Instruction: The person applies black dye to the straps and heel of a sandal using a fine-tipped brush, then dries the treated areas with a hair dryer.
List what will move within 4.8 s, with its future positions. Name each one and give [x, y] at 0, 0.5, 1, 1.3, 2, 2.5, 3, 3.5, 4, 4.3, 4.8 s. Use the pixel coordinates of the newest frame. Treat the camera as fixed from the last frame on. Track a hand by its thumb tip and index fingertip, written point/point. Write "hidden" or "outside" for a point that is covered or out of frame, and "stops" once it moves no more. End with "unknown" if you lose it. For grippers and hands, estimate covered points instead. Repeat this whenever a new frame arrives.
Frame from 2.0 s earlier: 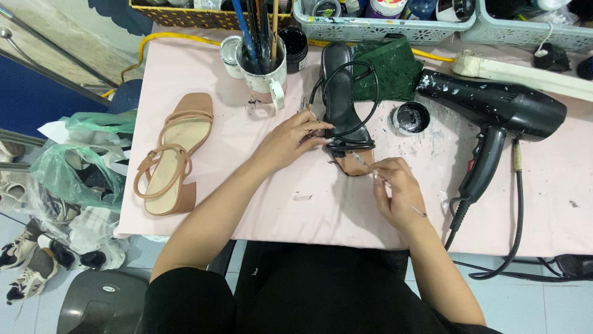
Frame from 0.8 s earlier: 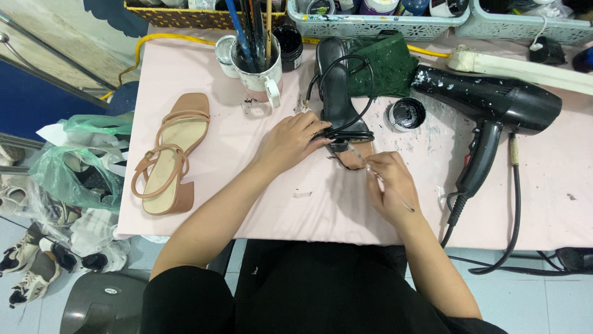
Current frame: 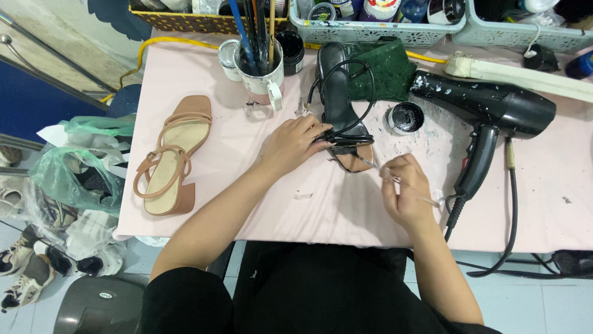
thin fine-tipped paintbrush: [396, 179] [407, 182] [407, 180] [403, 179] [401, 181] [407, 180] [412, 179] [418, 176] [424, 180] [438, 179] [386, 103]
left hand: [329, 148]/[329, 127] [331, 148]/[331, 128] [333, 147]/[334, 130] [333, 147]/[336, 132] [334, 150]/[341, 133] [331, 152]/[342, 133] [331, 152]/[341, 133] [333, 152]/[342, 134] [333, 150]/[342, 134] [329, 138]/[334, 125] [324, 140]/[327, 135]
right hand: [383, 170]/[388, 169] [391, 172]/[397, 168] [395, 173]/[403, 169] [393, 172]/[400, 170] [393, 175]/[400, 171] [396, 172]/[405, 171] [400, 170]/[404, 168] [402, 168]/[407, 165] [408, 170]/[413, 171] [428, 167]/[431, 171] [374, 110]/[374, 105]

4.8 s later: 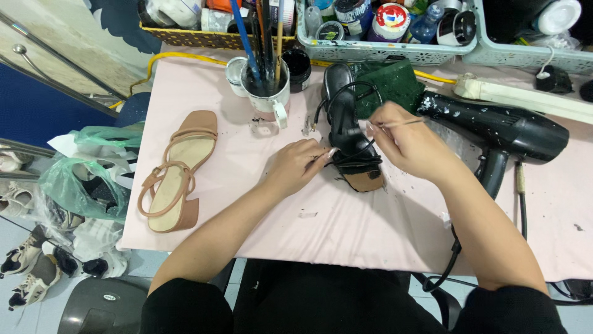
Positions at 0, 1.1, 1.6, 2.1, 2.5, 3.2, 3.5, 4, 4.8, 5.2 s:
thin fine-tipped paintbrush: [387, 125] [379, 134] [387, 137] [394, 136] [394, 126] [480, 113] [481, 138] [417, 131] [414, 145] [392, 148]
left hand: [326, 158]/[328, 153] [327, 156]/[330, 153] [327, 155]/[329, 152] [326, 157]/[331, 152] [327, 156]/[330, 152] [326, 160]/[334, 149] [325, 162]/[335, 148] [327, 162]/[336, 149] [335, 171]/[339, 153] [329, 162]/[336, 151]
right hand: [375, 132]/[375, 127] [377, 137]/[385, 131] [383, 144]/[387, 137] [384, 143]/[387, 135] [381, 131]/[388, 125] [437, 104]/[447, 104] [451, 127]/[457, 130] [389, 131]/[398, 129] [417, 160]/[400, 145] [479, 160]/[528, 159]

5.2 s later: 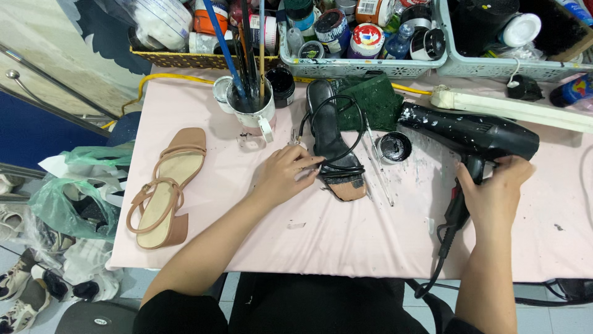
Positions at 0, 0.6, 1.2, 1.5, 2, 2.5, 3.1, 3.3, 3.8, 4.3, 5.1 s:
black paint-speckled hair dryer: [476, 138] [493, 117] [420, 107] [450, 139] [506, 144] [464, 164] [439, 165] [451, 166] [448, 168] [478, 166] [462, 170]
left hand: [315, 173]/[322, 161] [319, 177]/[324, 162] [317, 180]/[323, 163] [317, 178]/[322, 163] [317, 179]/[321, 165] [315, 173]/[319, 162] [313, 177]/[319, 163] [313, 176]/[319, 163] [311, 175]/[317, 163] [316, 182]/[326, 161] [316, 190]/[324, 176]
right hand: [458, 167]/[503, 164] [476, 174]/[530, 153] [441, 157]/[475, 127] [477, 185]/[489, 162] [497, 204]/[504, 191] [476, 212]/[483, 192] [458, 208]/[474, 186] [471, 210]/[486, 194] [463, 209]/[480, 192] [488, 212]/[497, 199] [476, 216]/[488, 198]

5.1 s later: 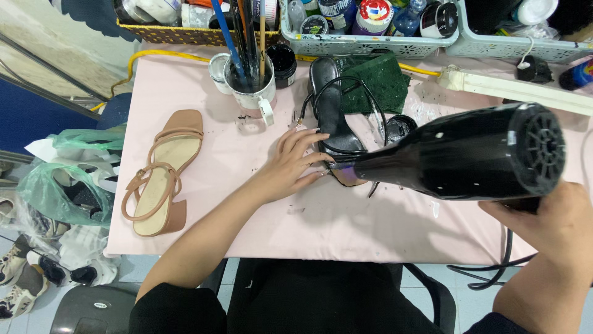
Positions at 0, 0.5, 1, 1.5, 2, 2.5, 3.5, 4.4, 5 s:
black paint-speckled hair dryer: [475, 157] [462, 155] [476, 145] [438, 128] [441, 125] [463, 132] [457, 136] [460, 130] [470, 86]
black-dyed strappy sandal: [335, 123] [335, 126] [336, 126] [351, 119] [345, 115] [351, 114] [352, 116] [352, 115] [351, 145]
left hand: [320, 177]/[328, 162] [311, 156]/[322, 146] [335, 168]/[347, 140] [372, 183]/[367, 122] [372, 180]/[371, 122] [390, 178]/[392, 125] [389, 185]/[390, 128] [385, 181]/[390, 123] [381, 134]/[396, 65]
right hand: [485, 203]/[498, 186] [474, 200]/[493, 176] [490, 193]/[507, 167] [469, 176]/[485, 144] [472, 173]/[488, 131] [492, 182]/[512, 144] [486, 189]/[502, 152] [481, 181]/[515, 144] [469, 141]/[501, 116]

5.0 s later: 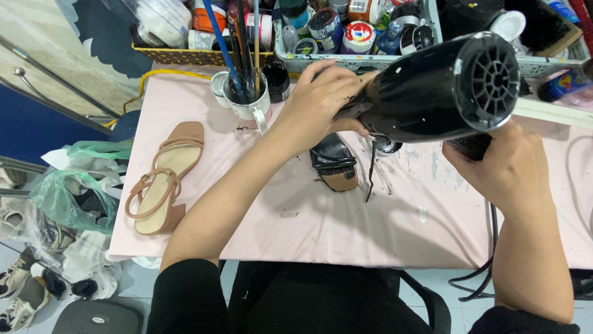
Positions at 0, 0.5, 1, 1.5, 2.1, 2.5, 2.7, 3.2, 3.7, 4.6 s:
thin fine-tipped paintbrush: [380, 158] [380, 158] [380, 158] [380, 158] [389, 159] [433, 145] [452, 145] [455, 148] [434, 147] [439, 163]
black paint-speckled hair dryer: [443, 94] [486, 101] [483, 129] [472, 130] stops
black-dyed strappy sandal: [330, 145] [330, 145] [330, 132] [328, 130] [327, 132] stops
left hand: [362, 136]/[371, 75] [351, 133]/[350, 82] [322, 159]/[326, 148] [328, 167]/[328, 152] [340, 174]/[342, 153] [384, 188]/[390, 162] [387, 185]/[395, 165] [308, 160]/[311, 152] [314, 163]/[317, 146] [316, 156]/[319, 152]
right hand: [446, 144]/[471, 120] [472, 151]/[522, 130] [471, 162]/[501, 159] [437, 161]/[451, 156] [394, 174]/[401, 168] [438, 155]/[437, 146] [470, 149]/[465, 151] [470, 152]/[467, 155] [435, 146]/[440, 148] [441, 158]/[441, 165]

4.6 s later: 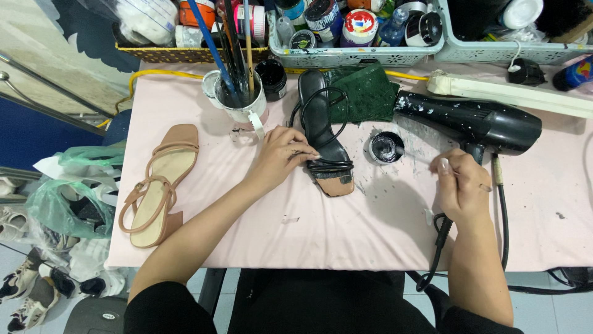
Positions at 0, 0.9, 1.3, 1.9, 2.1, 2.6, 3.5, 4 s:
thin fine-tipped paintbrush: [441, 165] [403, 207] [365, 201] [361, 201] [361, 201] [371, 195] [372, 202] [376, 204]
right hand: [444, 159]/[444, 167] [404, 202]/[410, 206] [356, 194]/[365, 195] [352, 191]/[361, 193] [353, 191]/[362, 194] [366, 183]/[372, 191] [362, 187]/[367, 197] [374, 185]/[379, 197]

